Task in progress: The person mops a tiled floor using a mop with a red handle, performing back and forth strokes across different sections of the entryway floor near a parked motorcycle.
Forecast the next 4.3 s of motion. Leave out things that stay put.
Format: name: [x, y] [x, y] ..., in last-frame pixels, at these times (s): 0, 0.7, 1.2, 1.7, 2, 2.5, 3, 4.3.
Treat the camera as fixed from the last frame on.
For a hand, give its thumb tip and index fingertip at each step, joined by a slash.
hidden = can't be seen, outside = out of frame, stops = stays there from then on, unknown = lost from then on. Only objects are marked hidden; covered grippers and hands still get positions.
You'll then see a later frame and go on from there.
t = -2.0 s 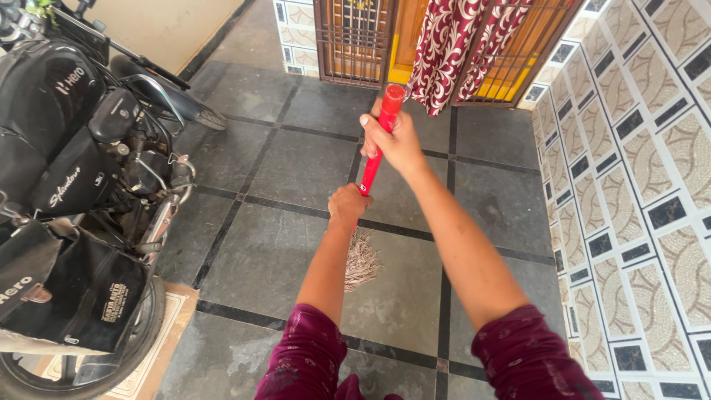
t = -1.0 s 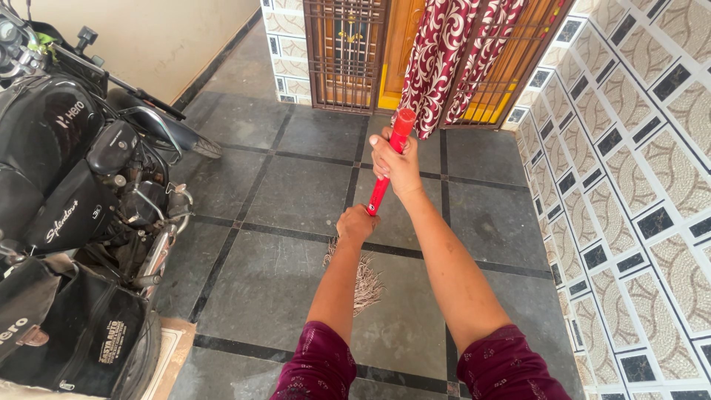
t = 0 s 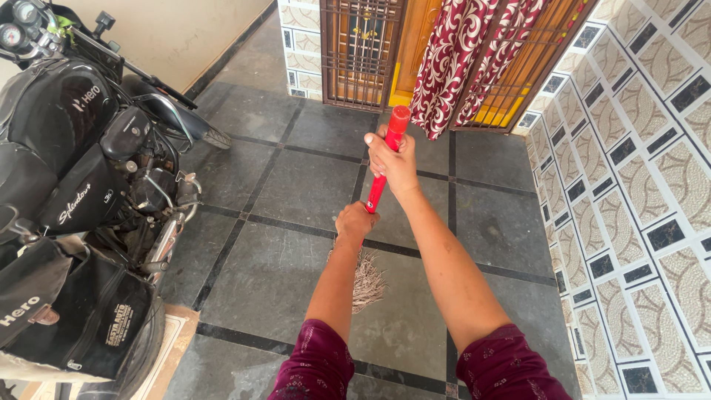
string mop with red handle: [368, 214] [373, 222] [395, 230] [431, 240] [460, 238] [478, 235] [505, 243] [523, 239]
left hand: [375, 219]/[367, 215] [388, 212]/[366, 222] [401, 223]/[385, 226] [434, 237]/[422, 235] [458, 235]/[446, 234] [474, 231]/[461, 228] [497, 243]/[487, 239] [514, 242]/[500, 236]
right hand: [367, 136]/[384, 146] [368, 156]/[387, 168] [409, 180]/[419, 197] [440, 201]/[455, 217] [471, 172]/[480, 186] [499, 180]/[505, 195] [536, 187]/[542, 201] [564, 174]/[570, 185]

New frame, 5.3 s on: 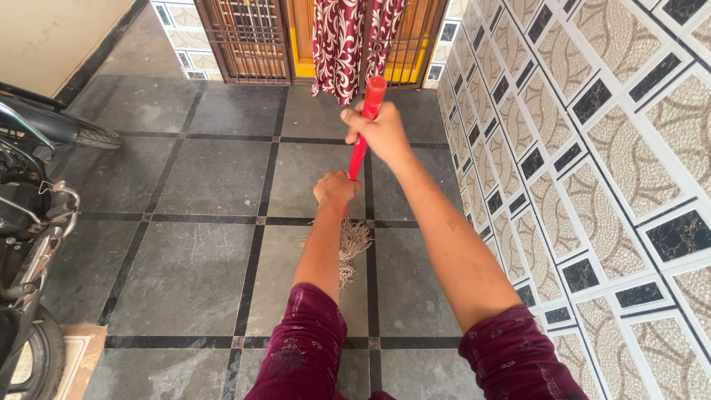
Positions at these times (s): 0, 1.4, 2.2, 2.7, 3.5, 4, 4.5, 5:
string mop with red handle: [350, 183] [304, 184] [286, 187] [283, 189] [297, 185] [302, 184] [301, 183] [288, 188]
left hand: [357, 187]/[347, 181] [316, 187]/[308, 181] [299, 190]/[295, 192] [296, 192]/[295, 196] [312, 187]/[308, 190] [314, 187]/[312, 192] [311, 189]/[309, 196] [304, 191]/[302, 192]
right hand: [345, 115]/[352, 124] [286, 119]/[295, 128] [258, 118]/[276, 126] [254, 122]/[272, 129] [281, 117]/[300, 127] [288, 113]/[308, 123] [285, 113]/[304, 122] [271, 120]/[286, 128]

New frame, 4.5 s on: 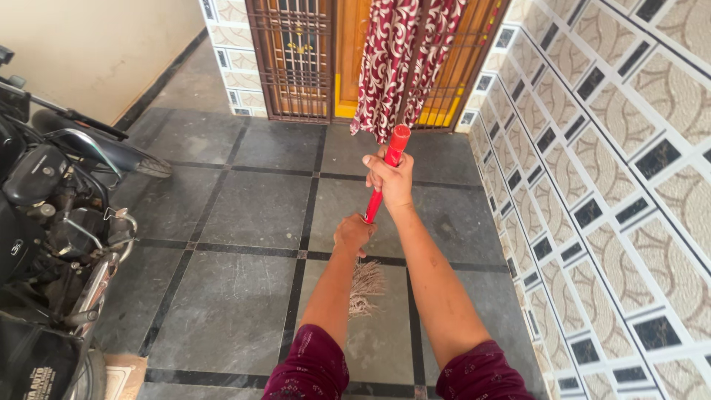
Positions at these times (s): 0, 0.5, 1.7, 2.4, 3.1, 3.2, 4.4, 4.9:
string mop with red handle: [368, 223] [355, 228] [343, 232] [325, 229] [282, 224] [281, 219] [275, 214] [258, 206]
left hand: [372, 228]/[367, 235] [364, 230]/[360, 230] [352, 232]/[350, 238] [338, 231]/[330, 233] [301, 226]/[291, 223] [302, 220]/[292, 220] [300, 219]/[295, 217] [289, 210]/[282, 208]
right hand: [367, 157]/[384, 166] [353, 163]/[368, 171] [327, 168]/[341, 171] [296, 168]/[311, 173] [253, 187]/[266, 189] [251, 167]/[269, 168] [249, 127]/[271, 134] [218, 133]/[232, 143]

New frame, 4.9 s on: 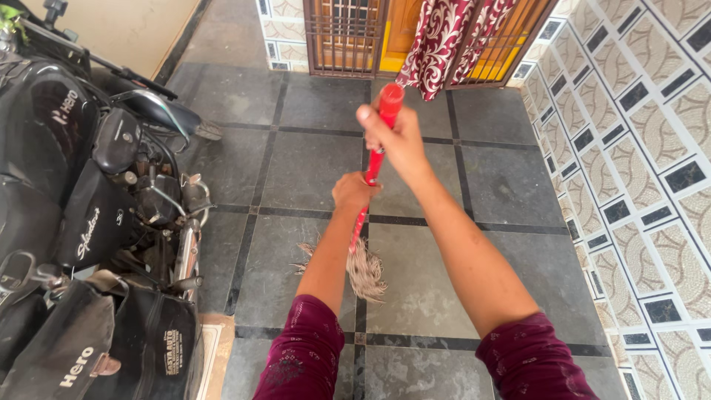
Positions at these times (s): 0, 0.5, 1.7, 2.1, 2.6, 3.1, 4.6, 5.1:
string mop with red handle: [369, 187] [313, 195] [345, 200] [374, 190] [401, 194] [408, 202] [396, 212] [388, 217]
left hand: [382, 187]/[371, 185] [324, 195]/[310, 194] [362, 199]/[352, 200] [393, 194]/[378, 191] [406, 198]/[396, 193] [408, 205]/[399, 200] [400, 210]/[390, 207] [390, 217]/[383, 212]
right hand: [364, 113]/[372, 122] [296, 179]/[307, 181] [324, 177]/[342, 181] [360, 119]/[373, 133] [415, 109]/[433, 127] [427, 126]/[446, 142] [405, 139]/[423, 151] [388, 133]/[409, 147]

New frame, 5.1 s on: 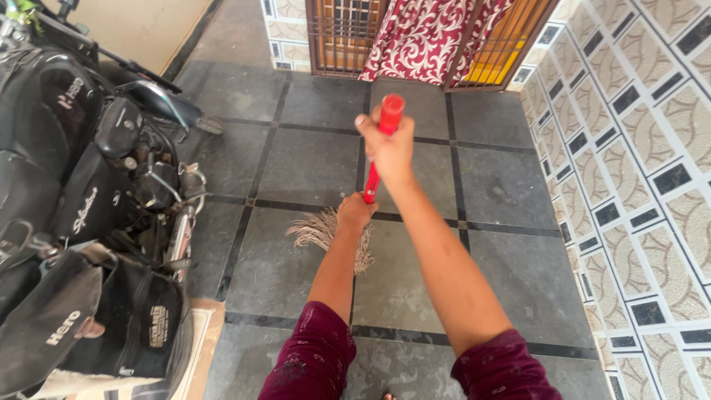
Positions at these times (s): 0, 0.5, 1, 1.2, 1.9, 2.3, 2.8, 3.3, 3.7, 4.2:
string mop with red handle: [367, 203] [365, 204] [339, 202] [346, 198] [297, 206] [286, 199] [221, 220] [199, 239] [254, 258] [312, 294]
left hand: [373, 207]/[368, 203] [370, 210]/[363, 204] [345, 203]/[343, 201] [351, 204]/[349, 201] [311, 208]/[304, 204] [304, 202]/[298, 200] [243, 216]/[233, 220] [226, 233]/[216, 234] [277, 248]/[267, 245] [330, 273]/[321, 278]
right hand: [358, 117]/[378, 131] [372, 121]/[392, 138] [337, 150]/[352, 166] [351, 112]/[371, 127] [279, 156]/[300, 167] [257, 107]/[286, 115] [181, 209]/[209, 203] [165, 220]/[200, 213] [214, 240]/[249, 238] [254, 297]/[294, 287]

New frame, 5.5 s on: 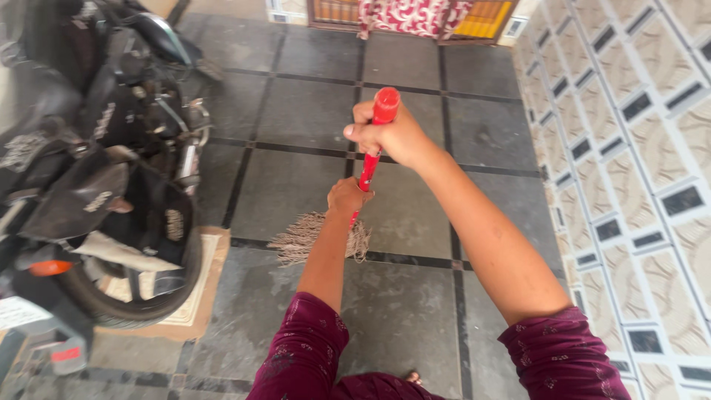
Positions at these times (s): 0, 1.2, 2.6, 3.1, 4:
string mop with red handle: [362, 190] [421, 185] [413, 146] [414, 159] [431, 157]
left hand: [372, 194]/[359, 188] [419, 190]/[409, 187] [410, 157]/[404, 159] [415, 170]/[404, 171] [427, 161]/[413, 163]
right hand: [348, 131]/[376, 135] [423, 136]/[444, 149] [413, 63]/[428, 72] [411, 88]/[426, 95] [432, 100]/[451, 104]

